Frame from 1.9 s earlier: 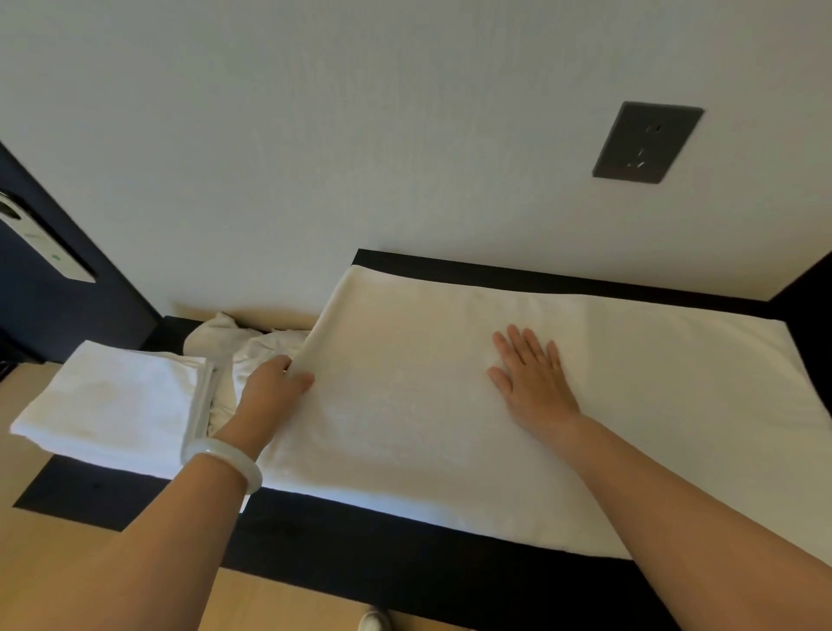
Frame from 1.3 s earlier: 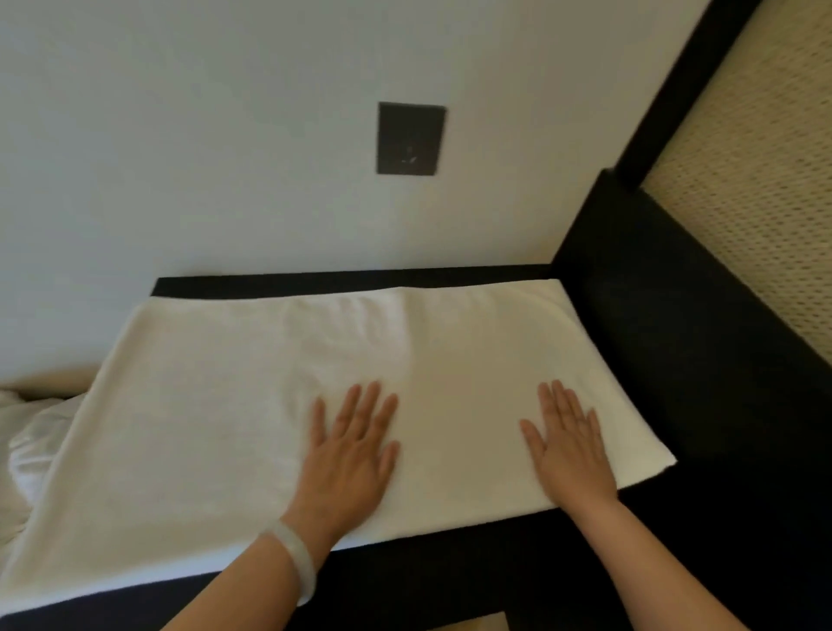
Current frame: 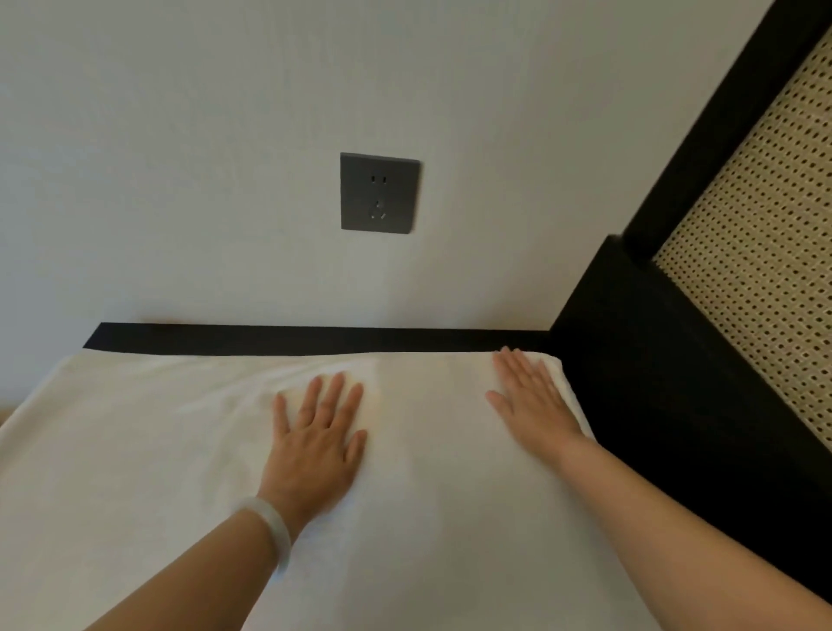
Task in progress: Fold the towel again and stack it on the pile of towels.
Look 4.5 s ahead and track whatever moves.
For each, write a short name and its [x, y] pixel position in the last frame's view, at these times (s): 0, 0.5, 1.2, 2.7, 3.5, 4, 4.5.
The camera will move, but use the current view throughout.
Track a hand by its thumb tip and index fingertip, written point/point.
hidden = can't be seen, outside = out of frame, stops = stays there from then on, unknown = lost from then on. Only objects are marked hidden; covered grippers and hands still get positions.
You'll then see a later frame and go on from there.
white towel: [318, 494] [318, 494] [305, 497] [247, 513] [231, 506] [246, 506] [245, 509]
left hand: [360, 427]/[354, 385] [360, 430]/[354, 380] [322, 444]/[321, 405] [303, 519]/[299, 530] [302, 538]/[301, 532] [310, 508]/[301, 494] [294, 575]/[295, 548]
right hand: [498, 388]/[505, 352] [577, 448]/[590, 439] [538, 469]/[529, 444] [300, 414]/[313, 378] [305, 385]/[307, 379] [321, 371]/[323, 372] [329, 451]/[346, 403]

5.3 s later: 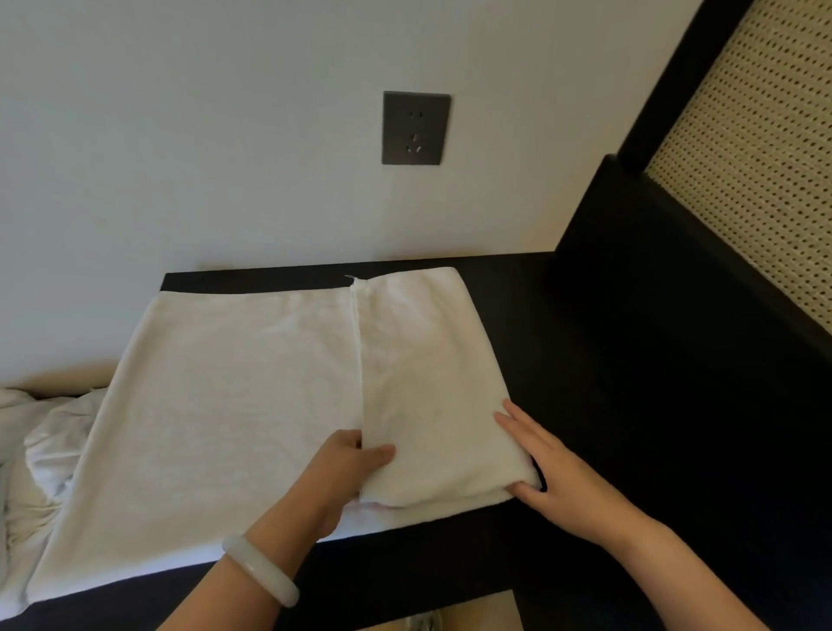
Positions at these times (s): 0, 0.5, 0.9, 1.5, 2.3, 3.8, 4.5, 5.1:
white towel: [293, 410] [291, 415] [296, 413] [311, 389] [319, 361] [317, 382] [303, 411] [303, 411]
left hand: [392, 445]/[389, 444] [400, 463]/[388, 451] [398, 485]/[381, 474] [390, 303]/[379, 322] [362, 290]/[365, 282] [360, 298]/[332, 297] [369, 350]/[337, 346] [384, 405]/[345, 385]
right hand: [499, 485]/[495, 408] [532, 520]/[511, 440] [458, 418]/[465, 369] [451, 289]/[439, 279] [414, 254]/[432, 279] [422, 306]/[427, 277] [424, 338]/[439, 303] [431, 388]/[444, 347]

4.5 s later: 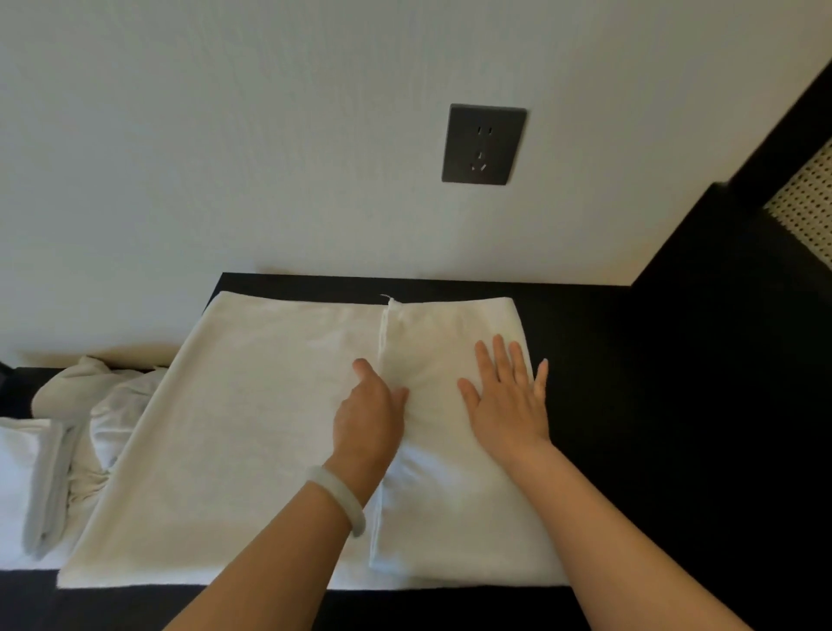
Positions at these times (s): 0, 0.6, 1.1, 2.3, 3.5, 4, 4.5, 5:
white towel: [338, 436] [338, 436] [338, 436] [338, 436] [338, 436] [338, 436] [338, 436] [305, 456]
left hand: [403, 381]/[371, 372] [411, 450]/[372, 419] [439, 469]/[419, 421] [435, 395]/[426, 349] [435, 396]/[427, 349] [456, 478]/[453, 426] [457, 488]/[455, 421] [474, 513]/[474, 441]
right hand: [465, 375]/[487, 337] [465, 437]/[486, 389] [471, 456]/[489, 408] [472, 332]/[492, 305] [478, 398]/[512, 360] [476, 458]/[495, 407] [545, 591]/[570, 523] [556, 560]/[563, 545]

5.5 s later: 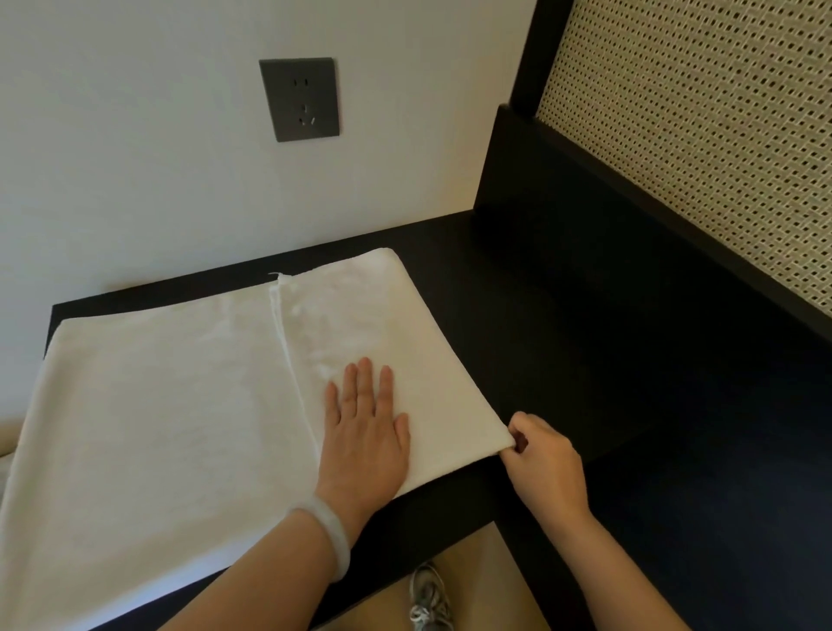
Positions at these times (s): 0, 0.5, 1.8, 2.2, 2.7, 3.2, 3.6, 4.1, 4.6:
white towel: [234, 429] [238, 430] [271, 413] [271, 413] [271, 413] [247, 420] [265, 404] [378, 378] [330, 392]
left hand: [402, 408]/[381, 361] [403, 412]/[383, 362] [349, 359]/[319, 325] [285, 388]/[269, 352] [76, 488]/[1, 479] [59, 504]/[47, 502] [167, 406]/[141, 397] [393, 341]/[384, 326] [360, 414]/[338, 364]
right hand: [501, 439]/[507, 451] [501, 451]/[508, 461] [381, 281]/[387, 253] [296, 364]/[302, 328] [293, 366]/[304, 327] outside/[46, 393] [122, 351]/[116, 343] [431, 319]/[438, 308] [320, 315]/[313, 313]

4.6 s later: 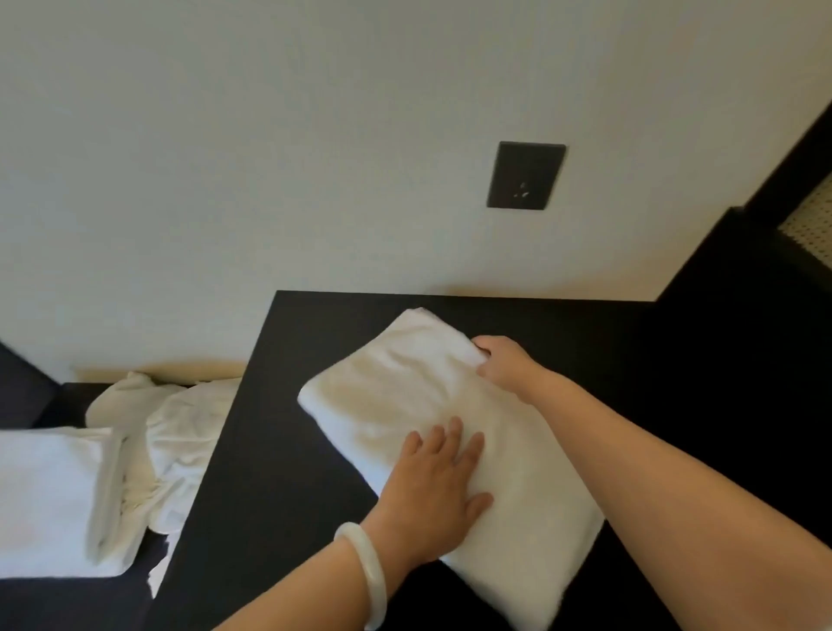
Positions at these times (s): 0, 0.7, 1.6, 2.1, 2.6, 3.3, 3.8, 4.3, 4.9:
white towel: [462, 449] [434, 474] [439, 477] [432, 478] [432, 477] [434, 449] [422, 445] [429, 447] [436, 449]
left hand: [489, 487]/[479, 426] [326, 401]/[315, 391] [371, 407]/[378, 382] [314, 411]/[297, 406] [298, 381]/[302, 388] [316, 352]/[318, 357] [556, 464]/[573, 424] [558, 465]/[571, 419] [426, 390]/[421, 361]
right hand: [472, 370]/[464, 365] [523, 371]/[521, 364] [541, 374]/[531, 362] [553, 373]/[546, 361] [529, 357]/[526, 357] [544, 352]/[540, 364] [579, 463]/[572, 491] [589, 468]/[599, 482] [491, 389]/[495, 353]

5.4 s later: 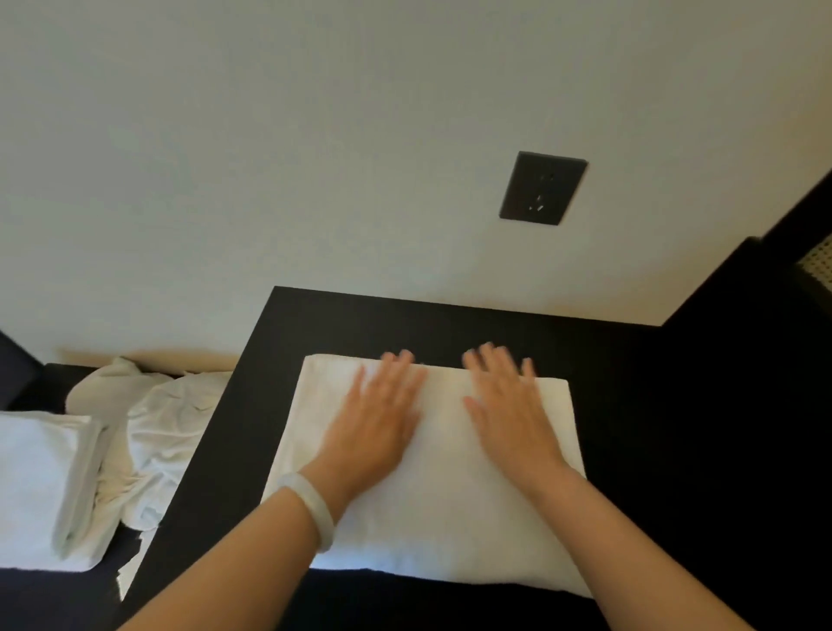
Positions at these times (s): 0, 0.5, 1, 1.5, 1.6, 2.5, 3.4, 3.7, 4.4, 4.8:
left hand: [407, 415]/[406, 386] [283, 440]/[280, 436] [271, 514]/[259, 545] [280, 507]/[274, 526] [279, 514]/[278, 523] [258, 528]/[262, 539] [312, 471]/[309, 422] [376, 441]/[376, 406] [300, 397]/[284, 369] [305, 424]/[287, 435]
right hand: [470, 395]/[478, 357] [309, 405]/[303, 365] [299, 408]/[298, 377] [387, 401]/[383, 383] [458, 466]/[445, 459] [569, 585]/[567, 583] [526, 498]/[559, 458] [470, 434]/[483, 393] [555, 434]/[594, 416] [551, 455]/[551, 464]

